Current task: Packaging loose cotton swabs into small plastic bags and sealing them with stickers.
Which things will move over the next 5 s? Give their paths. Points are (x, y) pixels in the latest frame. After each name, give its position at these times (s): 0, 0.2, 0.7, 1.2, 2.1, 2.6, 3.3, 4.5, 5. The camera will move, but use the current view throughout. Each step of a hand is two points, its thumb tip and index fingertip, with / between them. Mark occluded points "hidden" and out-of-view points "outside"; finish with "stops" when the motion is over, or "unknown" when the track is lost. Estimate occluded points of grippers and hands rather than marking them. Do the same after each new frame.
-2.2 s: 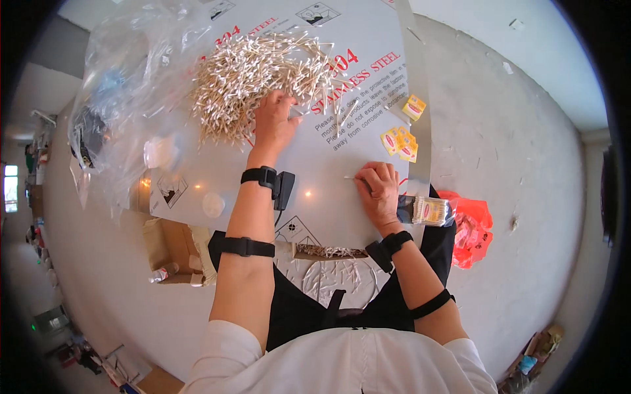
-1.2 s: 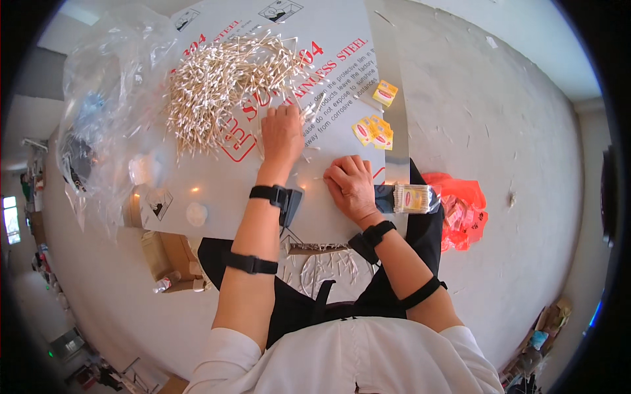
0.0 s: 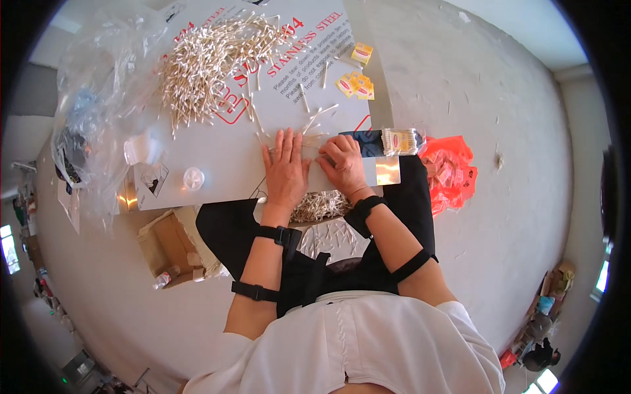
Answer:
bunch of cotton swabs: (308, 141) (303, 142) (294, 146) (294, 143) (316, 145) (315, 147) (309, 147) stops
single cotton swab: hidden hidden hidden hidden (286, 149) (284, 149) (280, 149) (276, 157) (285, 185)
left hand: (306, 161)/(299, 136) (285, 161)/(265, 138) (290, 161)/(276, 142) (264, 156)/(261, 152) (269, 122)/(261, 118) (302, 101)/(305, 96) (272, 146)/(269, 147) (285, 150)/(279, 141) (274, 172)/(274, 166)
right hand: (320, 158)/(324, 153) (318, 163)/(323, 141) (306, 157)/(302, 129) (315, 146)/(313, 141) (326, 160)/(330, 128) (324, 159)/(328, 132) (320, 159)/(319, 136) (321, 154)/(321, 131) (319, 156)/(317, 135)

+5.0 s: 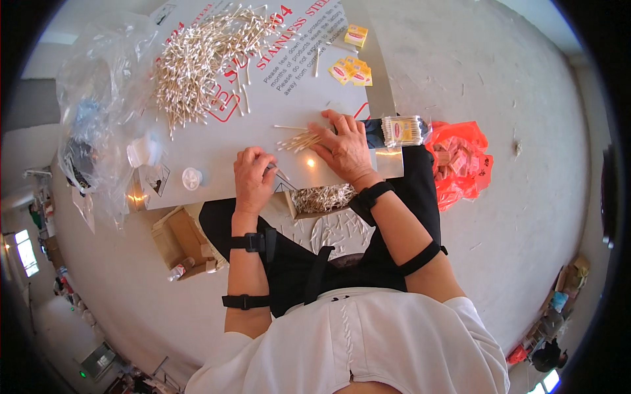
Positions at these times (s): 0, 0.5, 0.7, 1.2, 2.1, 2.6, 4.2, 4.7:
bunch of cotton swabs: (301, 141) (310, 138) (314, 137) (320, 133) (315, 130) (304, 131) (312, 127) (317, 128)
left hand: (271, 167)/(270, 161) (288, 121)/(286, 118) (306, 141)/(303, 128) (325, 146)/(307, 109) (322, 150)/(295, 114) (276, 141)/(260, 123) (278, 112)/(270, 95) (317, 155)/(304, 129)
right hand: (316, 149)/(312, 127) (322, 147)/(324, 131) (323, 147)/(326, 130) (348, 135)/(349, 118) (333, 124)/(334, 123) (339, 159)/(341, 159) (339, 98)/(332, 85) (367, 111)/(354, 99)

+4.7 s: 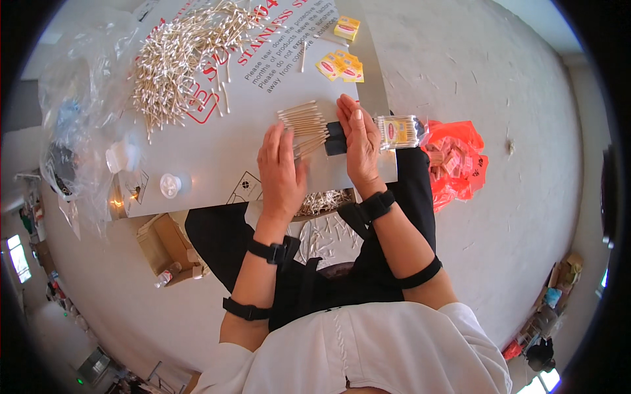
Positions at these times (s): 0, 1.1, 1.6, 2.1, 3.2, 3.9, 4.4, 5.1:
bunch of cotton swabs: (304, 128) (302, 124) (305, 121) (307, 134) (313, 133) (313, 133) (319, 132) (320, 133)
left hand: (303, 159)/(290, 130) (290, 157)/(286, 146) (286, 121)/(277, 97) (290, 121)/(270, 97) (294, 143)/(267, 111) (277, 146)/(261, 119) (334, 164)/(306, 117) unknown
right hand: (359, 109)/(344, 97) (325, 145)/(328, 141) (333, 191)/(338, 189) (351, 111)/(342, 98) (356, 118)/(346, 103) (356, 116)/(350, 101) (343, 145)/(342, 139) (342, 138)/(341, 133)

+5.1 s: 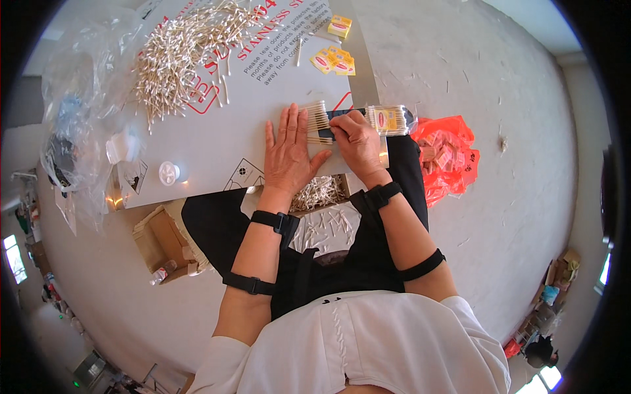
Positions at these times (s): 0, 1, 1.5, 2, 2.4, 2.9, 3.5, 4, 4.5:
bunch of cotton swabs: (314, 122) (313, 124) (313, 125) (314, 128) (315, 131) (314, 139) (330, 127) (343, 124) (344, 125)
small clear plastic bag with yellow label: (387, 120) (387, 120) (387, 120) (387, 120) (387, 120) (387, 120) (387, 120) (402, 116) (377, 120)
right hand: (335, 128)/(334, 124) (329, 126)/(328, 124) (329, 125)/(326, 122) (329, 112)/(326, 108) (320, 103)/(321, 101) (345, 127)/(341, 116) (346, 111)/(343, 98) (361, 137)/(357, 103) (371, 131)/(382, 95)

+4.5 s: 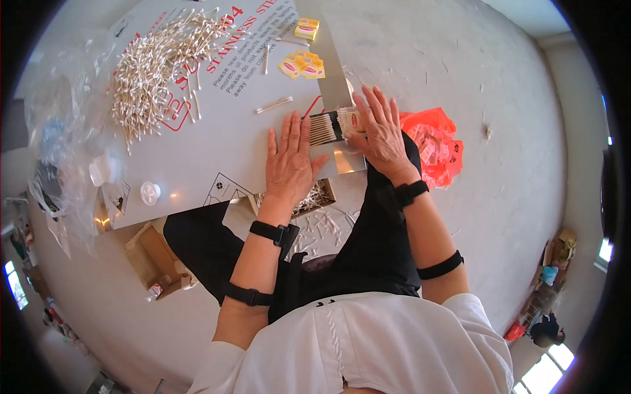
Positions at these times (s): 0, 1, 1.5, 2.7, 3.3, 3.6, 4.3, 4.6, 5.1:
bunch of cotton swabs: (318, 129) (337, 127) (330, 126) hidden hidden hidden hidden hidden hidden
small clear plastic bag with yellow label: (353, 121) (350, 122) (352, 125) (376, 117) (370, 121) (388, 122) (344, 163) (318, 158) (303, 154)
left hand: (322, 156)/(305, 117) (344, 152)/(333, 111) (308, 113)/(302, 92) (358, 109)/(333, 81) (337, 98)/(342, 81) (346, 125)/(345, 108) (330, 164)/(337, 157) (296, 158)/(296, 155) (294, 152)/(293, 150)
right hand: (348, 133)/(356, 95) (352, 136)/(359, 103) (378, 107)/(369, 99) (360, 112)/(358, 104) (370, 108)/(367, 104) (398, 110)/(389, 103) (335, 135)/(325, 139) (336, 153)/(331, 142) (313, 153)/(311, 144)

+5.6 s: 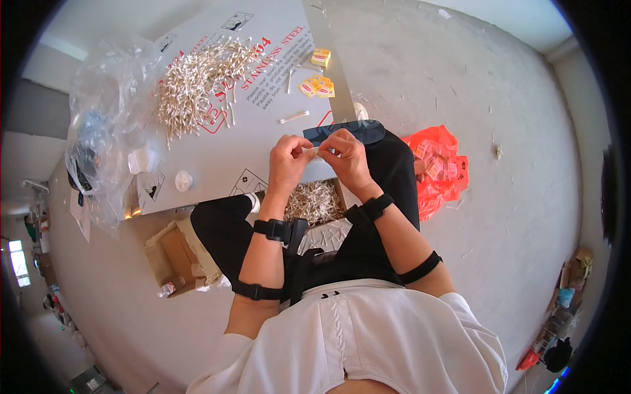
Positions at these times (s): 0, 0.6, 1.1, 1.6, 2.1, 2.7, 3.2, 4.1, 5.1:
small clear plastic bag with yellow label: (313, 153) (313, 155) (314, 157) (316, 157) (316, 155) (314, 159) (314, 158) (312, 148) (303, 161)
left hand: (311, 153)/(307, 152) (303, 152)/(302, 151) (301, 156)/(299, 155) (305, 157)/(300, 157) (307, 156)/(302, 158) (307, 155)/(304, 151) (307, 152)/(306, 151) (307, 176)/(309, 153) (294, 171)/(294, 154)
right hand: (322, 151)/(323, 149) (324, 153)/(323, 147) (326, 151)/(325, 146) (327, 147)/(327, 148) (326, 146)/(325, 143) (323, 154)/(323, 150) (318, 152)/(319, 152) (324, 174)/(323, 169) (320, 160)/(323, 159)

